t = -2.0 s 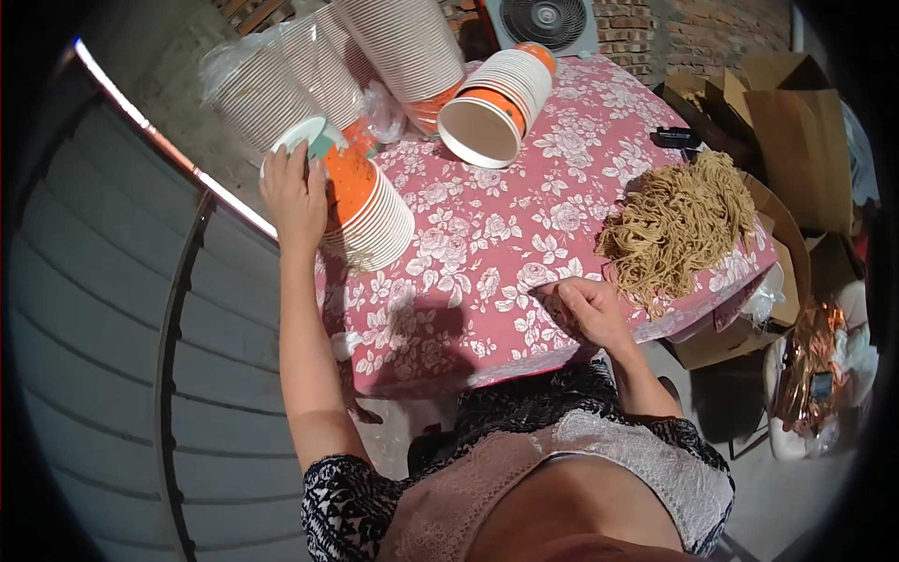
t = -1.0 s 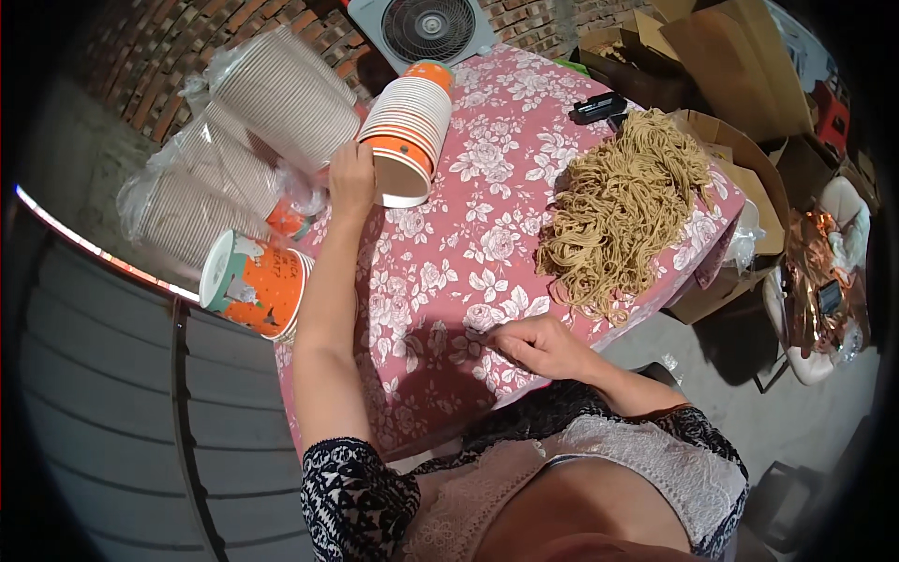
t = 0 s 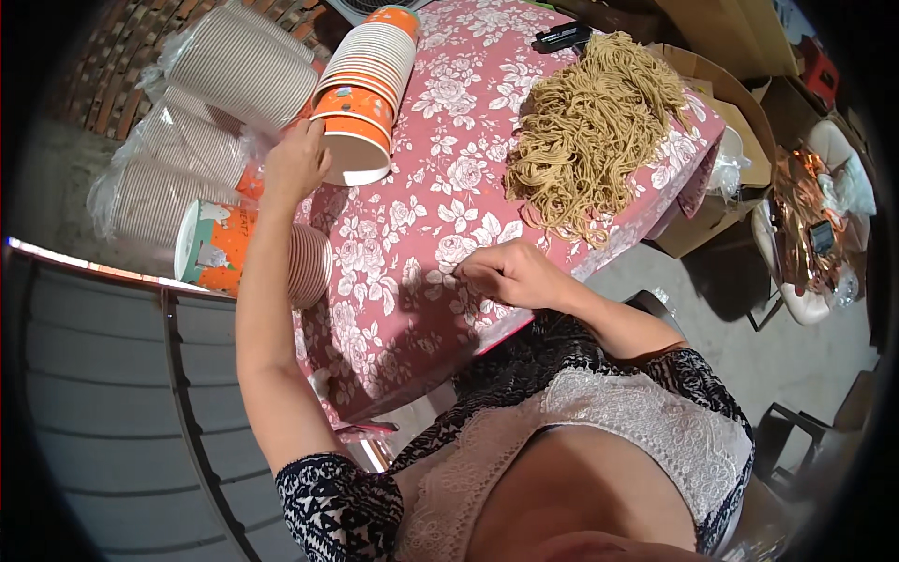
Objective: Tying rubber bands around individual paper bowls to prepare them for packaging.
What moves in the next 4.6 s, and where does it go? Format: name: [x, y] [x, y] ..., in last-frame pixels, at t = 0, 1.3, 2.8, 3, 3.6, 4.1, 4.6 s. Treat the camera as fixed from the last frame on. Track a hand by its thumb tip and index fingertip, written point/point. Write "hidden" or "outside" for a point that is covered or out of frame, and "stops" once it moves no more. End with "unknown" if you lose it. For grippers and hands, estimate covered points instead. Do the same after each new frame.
orange paper bowl with white interior: [351, 139] [311, 205] [366, 259] stops
orange paper bowl with white interior: [354, 103] [344, 150] stops
tan string: hidden hidden [463, 234] [467, 215] [477, 223] [466, 325] [467, 334]
left hand: [317, 146]/[316, 135] [265, 188]/[276, 178] [477, 244]/[482, 234] [470, 262]/[481, 267] [468, 311]/[482, 337] [473, 324]/[481, 333] [472, 341]/[471, 348]
right hand: [470, 277]/[465, 277] [487, 302]/[495, 294] [465, 208]/[465, 207] [470, 159]/[472, 160] [486, 123]/[489, 120] [457, 291]/[438, 274] [470, 331]/[473, 324]

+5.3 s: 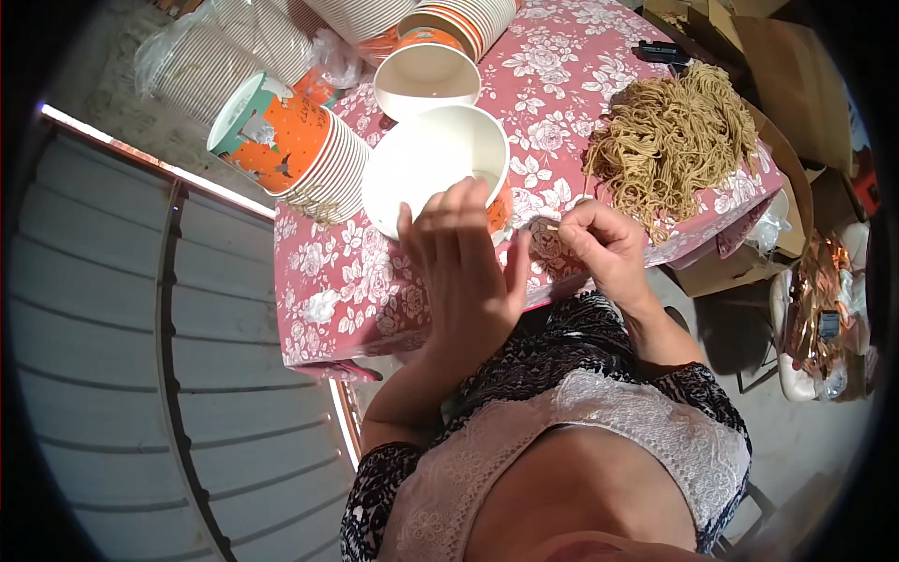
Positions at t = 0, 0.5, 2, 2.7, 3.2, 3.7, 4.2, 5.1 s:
orange paper bowl with white interior: [437, 169] [475, 186] [490, 179] [508, 170] [417, 181] stops
tan string: [553, 228] [568, 174] hidden hidden hidden hidden [502, 248] [485, 203]
left hand: [516, 234]/[500, 195] [395, 209]/[408, 201] [496, 269]/[491, 272] [511, 280]/[498, 285] [476, 220]/[463, 205] [535, 251]/[514, 246] [491, 259]/[487, 256] [424, 190]/[429, 177]
right hand: [564, 232]/[563, 237] [576, 167]/[570, 173] [591, 180]/[569, 164] [519, 267]/[529, 260] [549, 171]/[529, 138] [539, 227]/[514, 174] [520, 263]/[512, 256] [494, 206]/[506, 216]

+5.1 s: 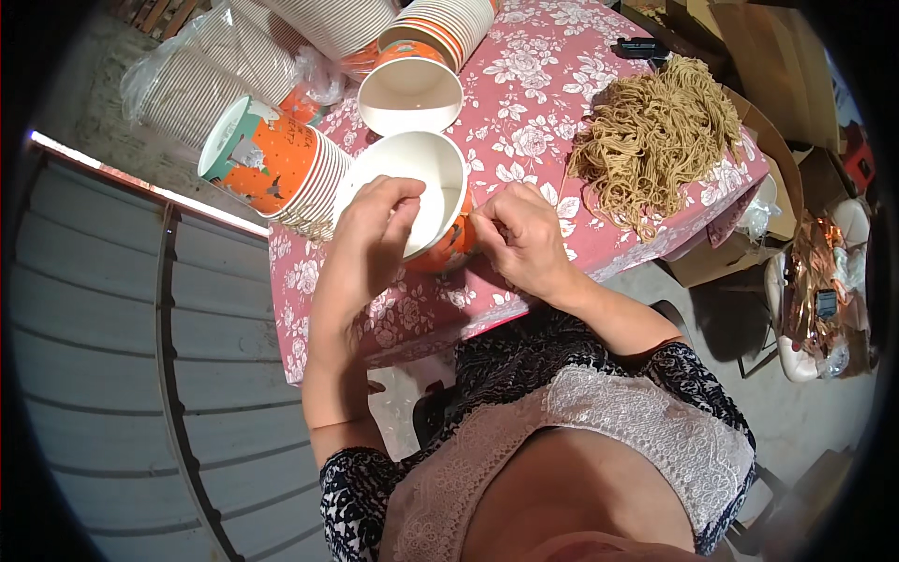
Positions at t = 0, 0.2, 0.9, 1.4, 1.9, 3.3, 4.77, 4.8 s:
orange paper bowl with white interior: [407, 197] [407, 197] [407, 195] [420, 194] [434, 185] stops
tan string: [471, 215] [463, 213] [471, 210] [473, 202] [468, 178] [475, 172] [480, 192] [480, 193]
left hand: [410, 206]/[414, 193] [437, 212]/[445, 200] [432, 196]/[426, 216] [459, 189]/[462, 200] [480, 195]/[477, 189] [473, 214]/[464, 206] [449, 191]/[445, 201] [448, 190]/[445, 201]
right hand: [479, 217]/[492, 226] [474, 220]/[487, 227] [490, 209]/[495, 201] [484, 206]/[491, 208] [469, 157]/[459, 163] [491, 190]/[476, 176] [504, 215]/[511, 217] [506, 219]/[513, 222]

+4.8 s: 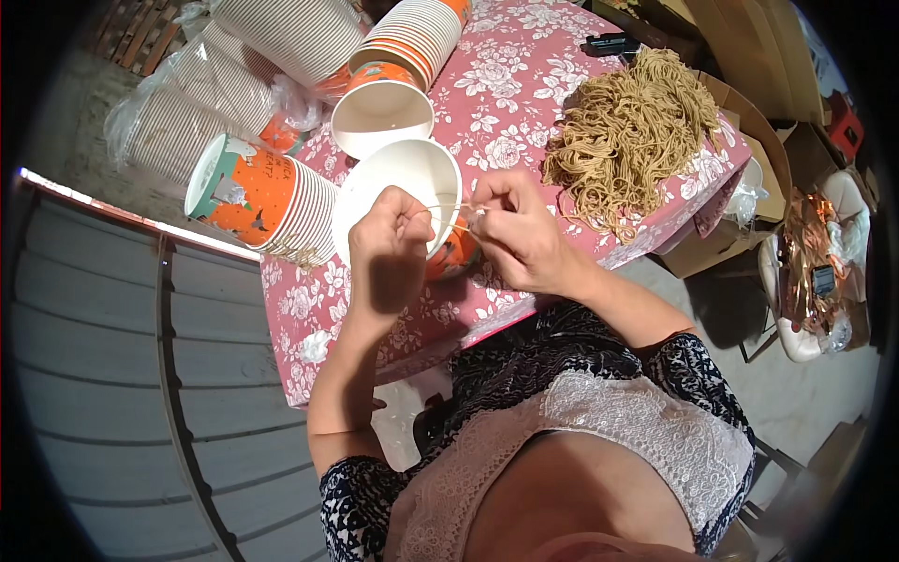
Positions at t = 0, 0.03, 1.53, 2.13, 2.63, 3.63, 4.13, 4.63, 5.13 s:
orange paper bowl with white interior: [402, 207] [402, 207] [402, 207] [402, 207] [402, 207] [432, 198] [445, 192] stops
tan string: [452, 211] [452, 212] [460, 215] [458, 221] [472, 232] [482, 180] [508, 154] [510, 184] [510, 197]
left hand: [422, 213]/[420, 223] [421, 212]/[420, 223] [453, 223]/[443, 215] [442, 224]/[438, 216] [418, 218]/[420, 229] [488, 236]/[488, 224] [504, 284]/[482, 258] [528, 309]/[524, 318] [500, 310]/[501, 317]
right hand: [477, 231]/[484, 233] [480, 236]/[486, 238] [463, 207]/[455, 227] [471, 208]/[457, 227] [521, 235]/[524, 239] [549, 196]/[529, 218] [564, 153]/[554, 168] [562, 242]/[548, 213] [521, 306]/[518, 301]

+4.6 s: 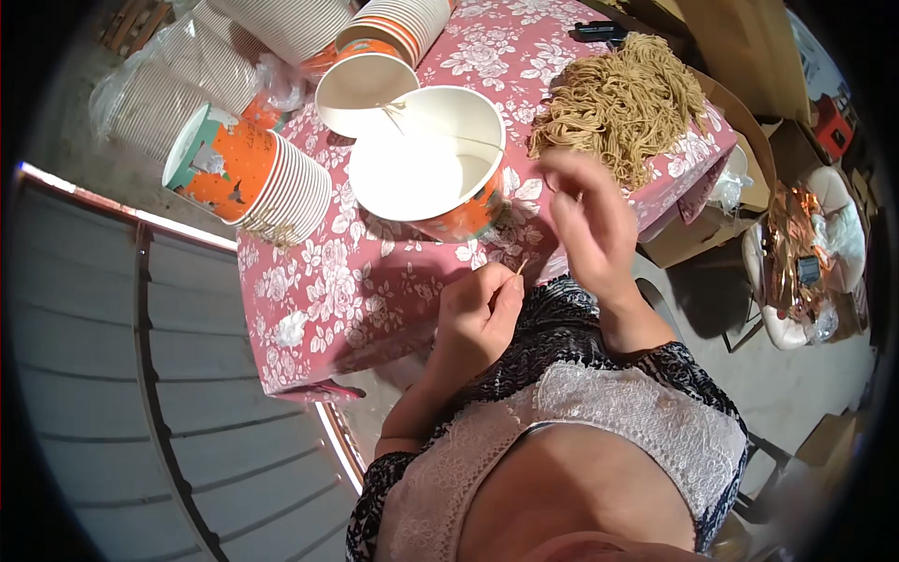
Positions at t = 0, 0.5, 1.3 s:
orange paper bowl with white interior: [430, 160] [430, 160] [412, 174]
tan string: [497, 152] [497, 164] [473, 152]
left hand: [516, 281]/[512, 291] [486, 282]/[487, 290] [434, 235]/[425, 234]
right hand: [553, 206]/[539, 174] [510, 275]/[507, 270] [508, 221]/[512, 216]

